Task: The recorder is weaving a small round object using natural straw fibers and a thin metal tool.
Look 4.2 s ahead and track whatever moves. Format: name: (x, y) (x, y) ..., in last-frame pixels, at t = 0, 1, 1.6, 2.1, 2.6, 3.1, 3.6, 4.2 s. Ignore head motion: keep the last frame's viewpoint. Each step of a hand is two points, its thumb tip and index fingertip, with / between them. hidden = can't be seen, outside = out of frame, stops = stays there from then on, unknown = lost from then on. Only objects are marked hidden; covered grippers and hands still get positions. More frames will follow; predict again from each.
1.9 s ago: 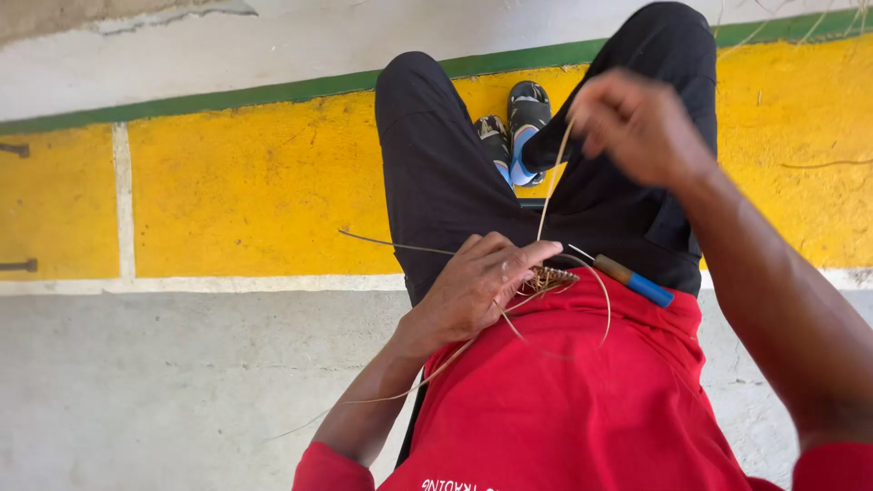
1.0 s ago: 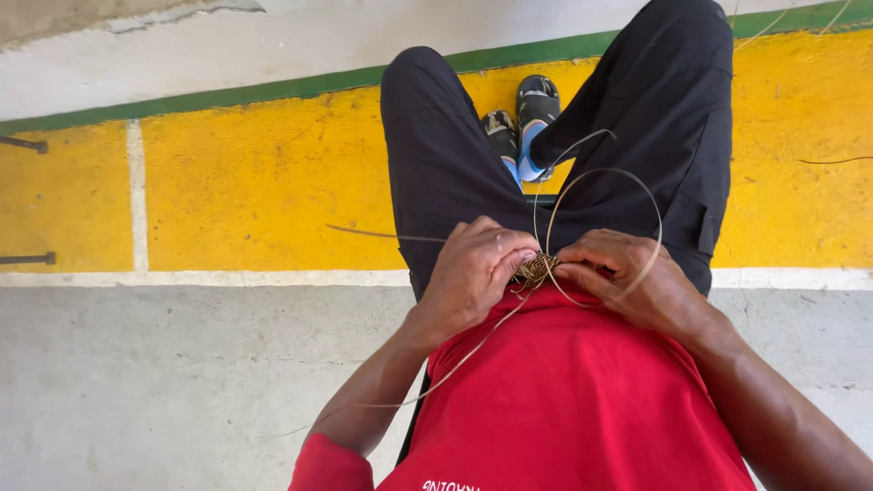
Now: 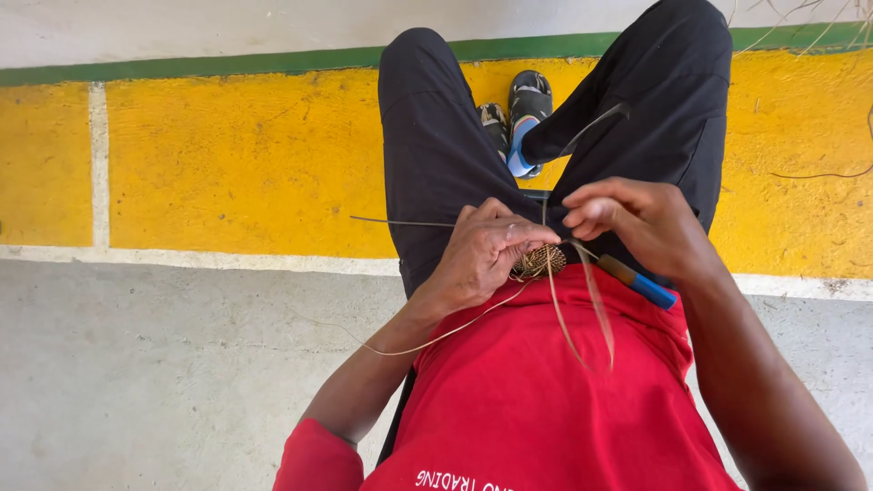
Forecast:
long pale straw strand: (597, 300) (610, 130) (593, 94) (561, 139) (603, 105) (614, 377) (620, 127) (606, 112)
left hand: (539, 250)/(557, 239) (545, 248)/(562, 242) (535, 225)/(547, 227) (536, 210)/(551, 230) (538, 229)/(553, 226) (538, 238)/(558, 230) stops
right hand: (592, 203)/(573, 202) outside (747, 136)/(749, 97) (673, 288)/(642, 283) (565, 240)/(566, 228) (574, 251)/(560, 233) (704, 33)/(699, 40) (683, 13)/(660, 25)

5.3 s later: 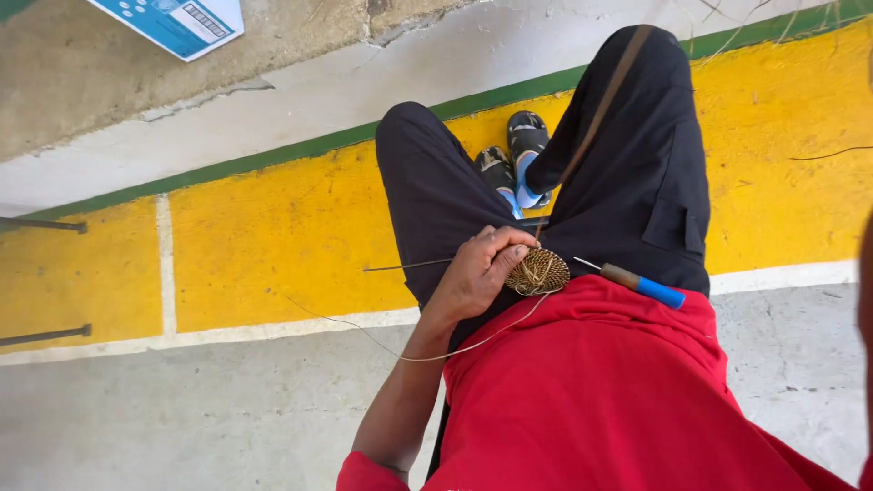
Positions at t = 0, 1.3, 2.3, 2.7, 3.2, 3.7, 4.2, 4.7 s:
small round woven straw piece: (536, 270) (545, 270) (554, 273) stops
long pale straw strand: (602, 109) (596, 298) (615, 185) (551, 173) (539, 162) (560, 144) (558, 138) (569, 148)
left hand: (527, 247)/(533, 245) (538, 250)/(548, 244) (547, 245)/(563, 242) (548, 237)/(565, 243) (540, 233)/(566, 243) (538, 233)/(564, 237) (545, 242)/(564, 236) (544, 245)/(563, 234)
right hand: (639, 99)/(627, 88) (548, 227)/(550, 219) (716, 76)/(688, 106) (665, 196)/(617, 227) (607, 245)/(591, 254) (593, 240)/(589, 231) (565, 247)/(564, 239) (563, 245)/(564, 240)

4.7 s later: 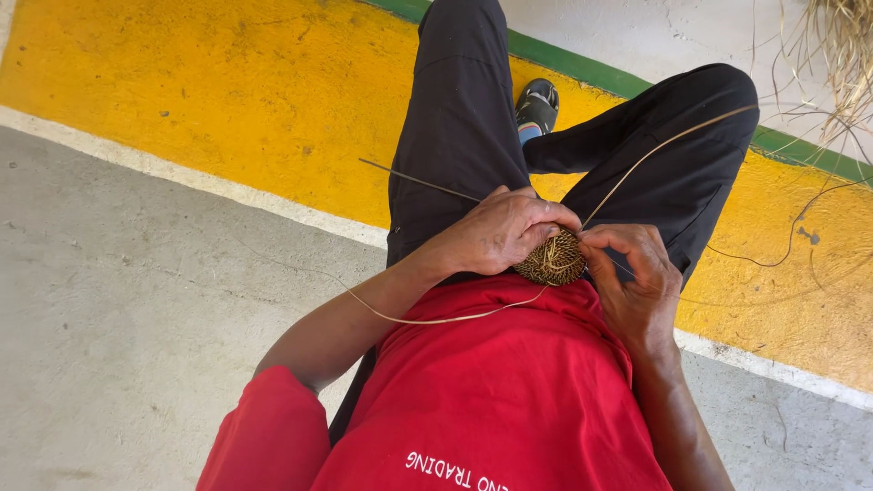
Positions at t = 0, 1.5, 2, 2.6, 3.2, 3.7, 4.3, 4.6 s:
small round woven straw piece: (550, 256) (538, 269) (534, 266) (539, 260) (525, 257) (539, 263) (542, 269) (533, 265)
long pale straw strand: (655, 150) (552, 368) (635, 320) (640, 201) (489, 306) (580, 299) (627, 280) (627, 267)
left hand: (555, 232)/(576, 230) (539, 249)/(554, 247) (533, 244)/(545, 243) (537, 240)/(546, 239) (537, 234)/(551, 229) (536, 245)/(555, 247) (546, 251)/(543, 246) (539, 246)/(550, 246)
right hand: (582, 243)/(590, 239) (560, 226)/(553, 224) (557, 228)/(551, 228) (706, 122)/(682, 133) (542, 250)/(546, 240) (564, 220)/(555, 218) (561, 234)/(551, 250) (583, 230)/(568, 239)

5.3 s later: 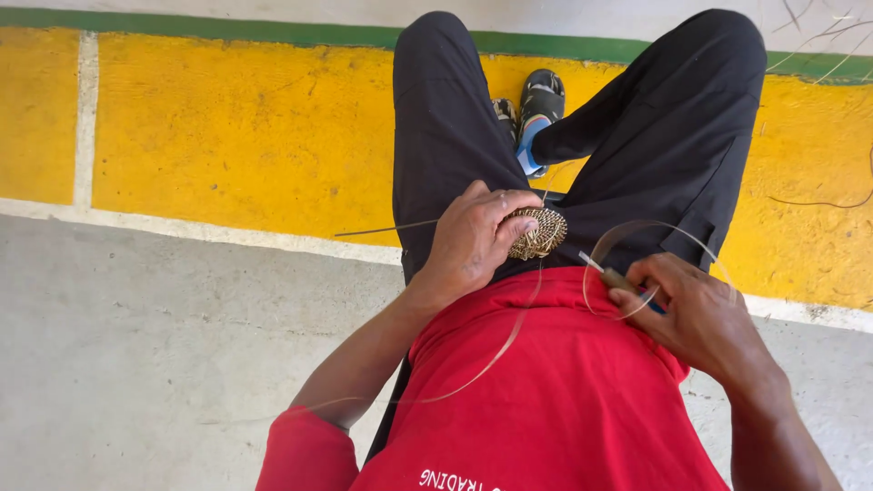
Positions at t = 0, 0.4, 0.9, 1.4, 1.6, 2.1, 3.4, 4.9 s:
small round woven straw piece: (535, 232) (545, 229) (553, 236) (535, 236) (543, 246) (550, 252) (559, 261) (553, 264)
blue-handled metal awl: (619, 282) (572, 255) (589, 268) (607, 283) (621, 238) (621, 238) (621, 238) hidden
long pale straw strand: (641, 224) (634, 229) (634, 229) (634, 229) (620, 333) (613, 329) (591, 324) (652, 323)
left hand: (536, 220)/(539, 200) (546, 226)/(545, 205) (544, 231)/(553, 205) (539, 225)/(539, 206) (549, 242)/(554, 220) (555, 246)/(561, 226) (562, 250)/(566, 232) (559, 240)/(553, 238)
right hand: (614, 294)/(639, 275) (570, 269)/(578, 262) (571, 273)/(590, 254) (583, 298)/(588, 262) (596, 230)/(588, 210) (571, 258)/(578, 242) (573, 251)/(586, 255) (572, 213)/(592, 223)

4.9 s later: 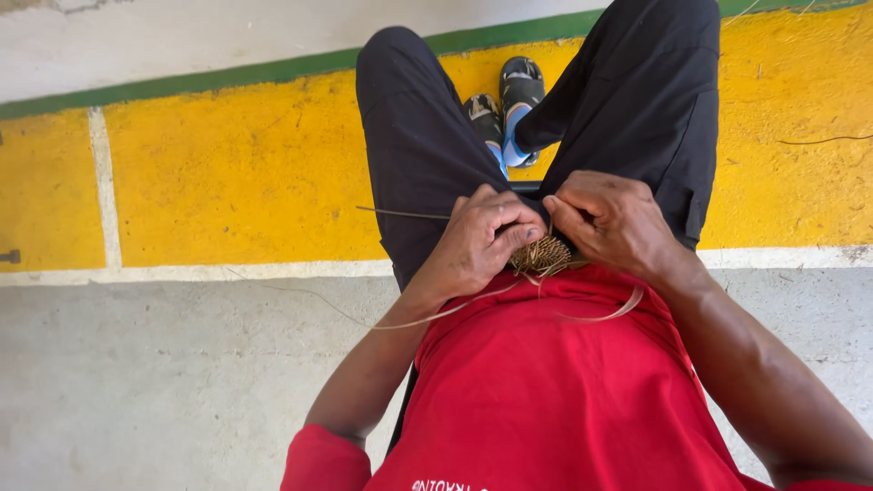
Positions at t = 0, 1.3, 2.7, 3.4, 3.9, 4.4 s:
small round woven straw piece: (540, 255) (543, 250) (536, 245) (526, 243) (536, 247) (534, 245)
long pale straw strand: (617, 312) (562, 334) (576, 342) stops
left hand: (541, 231)/(538, 228) (540, 228)/(564, 222) (528, 224)/(541, 211) (514, 239)/(506, 212) (524, 224)/(537, 211) (531, 216)/(533, 210)
right hand: (550, 201)/(573, 209) (561, 248)/(573, 238) (558, 224)/(549, 207) (541, 230)/(533, 214) (543, 227)/(539, 213) (546, 229)/(543, 214)

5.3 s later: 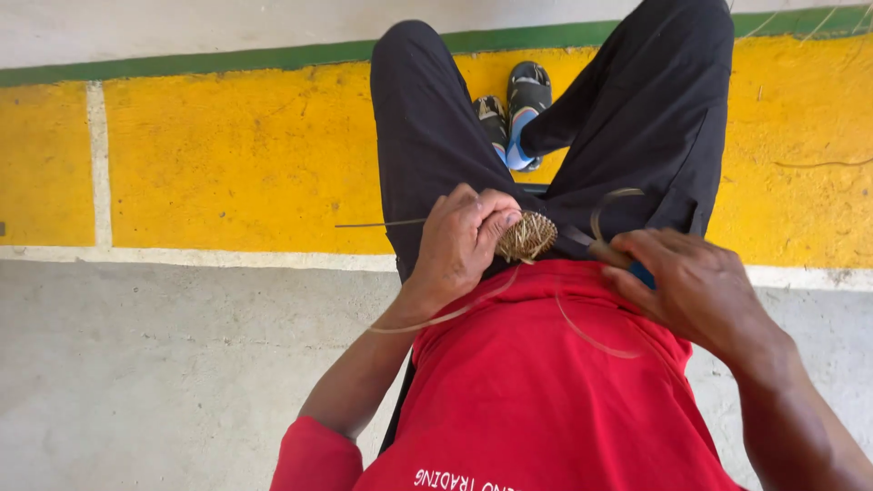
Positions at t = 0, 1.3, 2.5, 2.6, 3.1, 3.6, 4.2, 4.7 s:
small round woven straw piece: (525, 236) (526, 245) (496, 222) (494, 228) (505, 239) (523, 252) (528, 258) (522, 253)
blue-handled metal awl: (619, 261) (567, 276) (591, 272) (604, 278) (596, 266) stops
long pale straw strand: (597, 344) (597, 344) (597, 344) (597, 344) (610, 268) (533, 262) (535, 286) (644, 263)
left hand: (519, 220)/(517, 215) (519, 221)/(515, 221) (483, 201)/(481, 201) (480, 201)/(479, 202) (494, 214)/(492, 213) (524, 234)/(527, 218) (533, 235)/(534, 229) (525, 227)/(525, 222)
right hand: (604, 286)/(611, 250) (569, 269)/(554, 248) (600, 279)/(619, 265) (608, 281)/(624, 271) (641, 298)/(615, 278) (620, 288)/(609, 263) (639, 309)/(627, 298) (801, 283)/(795, 285)

